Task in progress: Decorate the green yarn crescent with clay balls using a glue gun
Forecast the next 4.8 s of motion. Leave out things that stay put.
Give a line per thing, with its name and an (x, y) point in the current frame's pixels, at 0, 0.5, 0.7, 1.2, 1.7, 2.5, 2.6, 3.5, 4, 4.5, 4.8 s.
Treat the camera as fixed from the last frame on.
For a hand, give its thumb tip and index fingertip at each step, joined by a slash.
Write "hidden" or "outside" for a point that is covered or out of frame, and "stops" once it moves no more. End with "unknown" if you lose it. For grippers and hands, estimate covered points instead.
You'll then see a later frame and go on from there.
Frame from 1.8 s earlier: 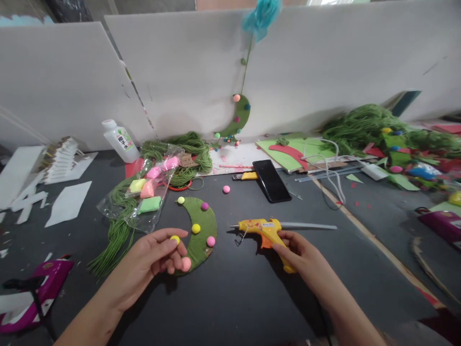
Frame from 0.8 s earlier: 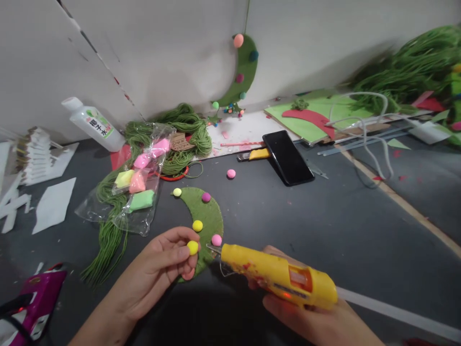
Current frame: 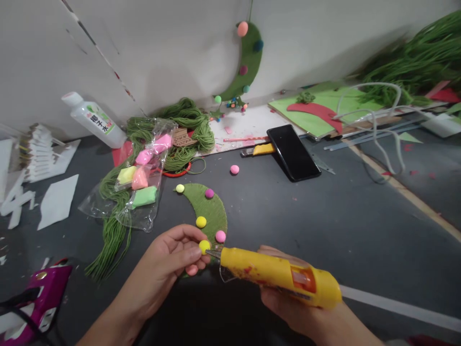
yellow hot glue gun: (284, 276) (286, 279) (286, 279) (293, 278) (305, 231) stops
yellow clay ball: (205, 247) (203, 247) (203, 248) (200, 247) (215, 248) (220, 251) stops
left hand: (205, 246)/(206, 240) (203, 246)/(204, 242) (204, 246)/(205, 242) (199, 249)/(200, 244) (211, 252)/(215, 253) (219, 253)/(224, 250) (218, 255)/(224, 250) (213, 253)/(217, 247) (216, 251)/(220, 250) (218, 250)/(223, 248) (193, 250)/(196, 245)
right hand: (254, 282)/(272, 292) (243, 284)/(259, 291) (239, 285)/(248, 286) (258, 275)/(268, 289) (280, 230)/(275, 240) stops

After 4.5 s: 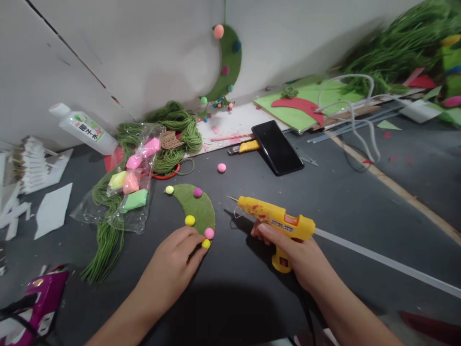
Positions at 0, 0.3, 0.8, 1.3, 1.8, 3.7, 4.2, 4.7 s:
yellow hot glue gun: (282, 223) (284, 224) (288, 236) (292, 246) hidden (250, 87) (248, 88) (250, 75)
left hand: (205, 245)/(210, 243) (178, 246)/(182, 241) (204, 250)/(211, 241) (204, 249)/(212, 244) (177, 245)/(181, 244) (164, 211)/(172, 212) unknown
right hand: (258, 223)/(257, 233) (258, 222)/(257, 232) (259, 221)/(258, 231) (259, 223)/(257, 232) (267, 228)/(262, 236) (242, 98)/(241, 104) (241, 103)/(242, 104) (247, 121)/(249, 127)

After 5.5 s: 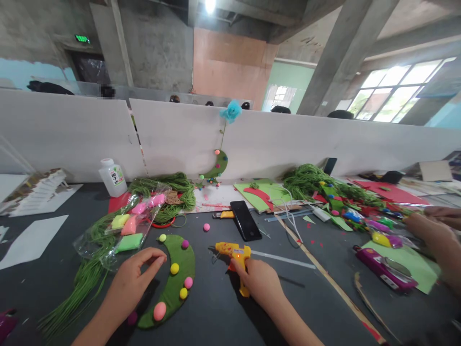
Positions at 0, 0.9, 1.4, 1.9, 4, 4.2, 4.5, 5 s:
pink clay ball: (206, 227) (227, 187) (177, 278) hidden (174, 292) (175, 284) (127, 268) (95, 271)
left hand: (165, 256)/(165, 263) (157, 251)/(163, 250) (186, 257)/(190, 250) (173, 253)/(195, 245) (173, 266)/(185, 251) (171, 268)/(185, 261) (130, 257)/(133, 259) (88, 230)/(85, 243)
right hand: (235, 260)/(243, 279) (228, 183)/(224, 178) (184, 271)/(180, 257) (126, 327)/(133, 259) (171, 273)/(170, 242) (191, 257)/(185, 232) (216, 260)/(210, 240) (152, 209)/(152, 204)

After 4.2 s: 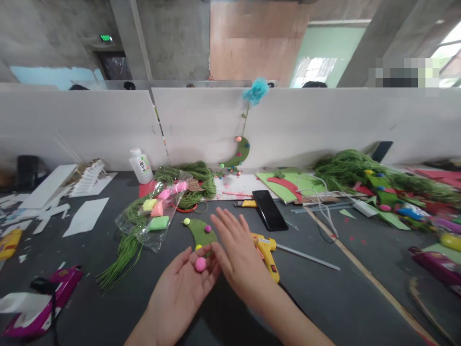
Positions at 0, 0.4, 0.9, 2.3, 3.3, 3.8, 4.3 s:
pink clay ball: (201, 263) (159, 245) (133, 245) hidden (183, 187) hidden hidden
clear bag of colored clay: (155, 210) (155, 210) (152, 206) (144, 206) (167, 192) (267, 168) (274, 169)
left hand: (197, 249)/(210, 244) (161, 235)/(163, 238) (125, 210)/(124, 222) (127, 216)/(128, 219) (141, 204)/(146, 198) (253, 168)/(251, 162) (263, 172)/(261, 166)
right hand: (216, 240)/(210, 217) (241, 245)/(235, 226) (177, 195)/(177, 190) (157, 203)/(154, 204) (200, 171)/(196, 161) (279, 168)/(280, 163) (286, 168)/(288, 164)

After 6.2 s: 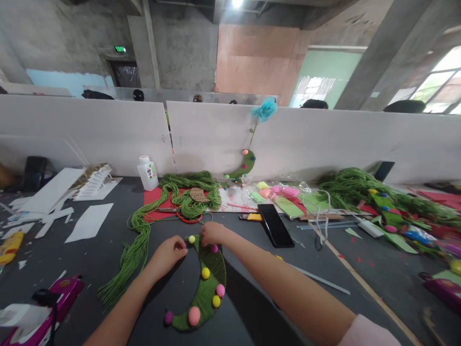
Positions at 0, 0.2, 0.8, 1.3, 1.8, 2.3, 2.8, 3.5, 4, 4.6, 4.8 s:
yellow clay ball: (216, 301) (216, 298) (215, 296) (213, 291) (210, 290) (210, 292) (207, 287) (224, 241) (200, 294) (225, 265) (226, 271)
green yarn crescent: (212, 277) (213, 275) (214, 272) (207, 275) (207, 272) (204, 273) (205, 264) (216, 221) (201, 258) (216, 250) (216, 255)
left hand: (190, 247)/(189, 244) (190, 244)/(189, 243) (205, 239)/(207, 238) (196, 242)/(203, 241) (197, 237)/(202, 239) (196, 234)/(197, 233) (198, 232)/(198, 233) (191, 224)/(199, 226) (192, 237)/(191, 240) (202, 242)/(207, 254) (213, 269)/(219, 258)
right hand: (198, 239)/(199, 234) (201, 234)/(201, 231) (211, 225)/(208, 226) (202, 238)/(198, 234) (206, 232)/(203, 226) (209, 248)/(204, 245) (208, 232)/(205, 227) (207, 196)/(208, 202) (204, 203)/(201, 213) (227, 231)/(224, 231) (227, 234)/(222, 233)

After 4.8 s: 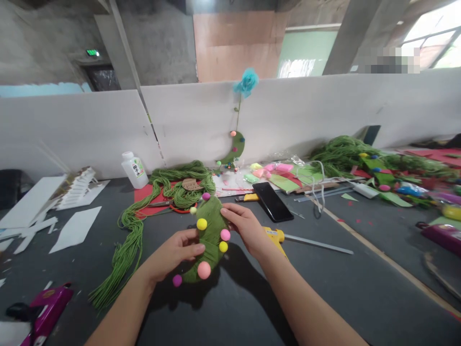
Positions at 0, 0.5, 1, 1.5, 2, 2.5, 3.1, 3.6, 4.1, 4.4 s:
yellow clay ball: (223, 247) (225, 243) (220, 256) (218, 255) (210, 249) (194, 230) (201, 228) (207, 226) (208, 227) (204, 223)
green yarn crescent: (212, 235) (213, 231) (208, 238) (206, 240) (201, 232) (184, 220) (191, 221) (196, 220) (196, 221) (192, 218)
left hand: (209, 248)/(215, 238) (212, 249)/(216, 243) (195, 222)/(203, 221) (201, 225)/(198, 229) (190, 218)/(188, 223) (173, 207)/(171, 213) (178, 209)/(177, 213) (182, 212)/(179, 220) stops
right hand: (220, 211)/(215, 211) (222, 209)/(219, 212) (213, 218)/(204, 214) (213, 224)/(215, 225) (237, 201)/(238, 208) (265, 192)/(264, 202) (192, 235)/(192, 242) (200, 233)/(202, 242) (198, 233)/(199, 240) (204, 233)/(201, 236)

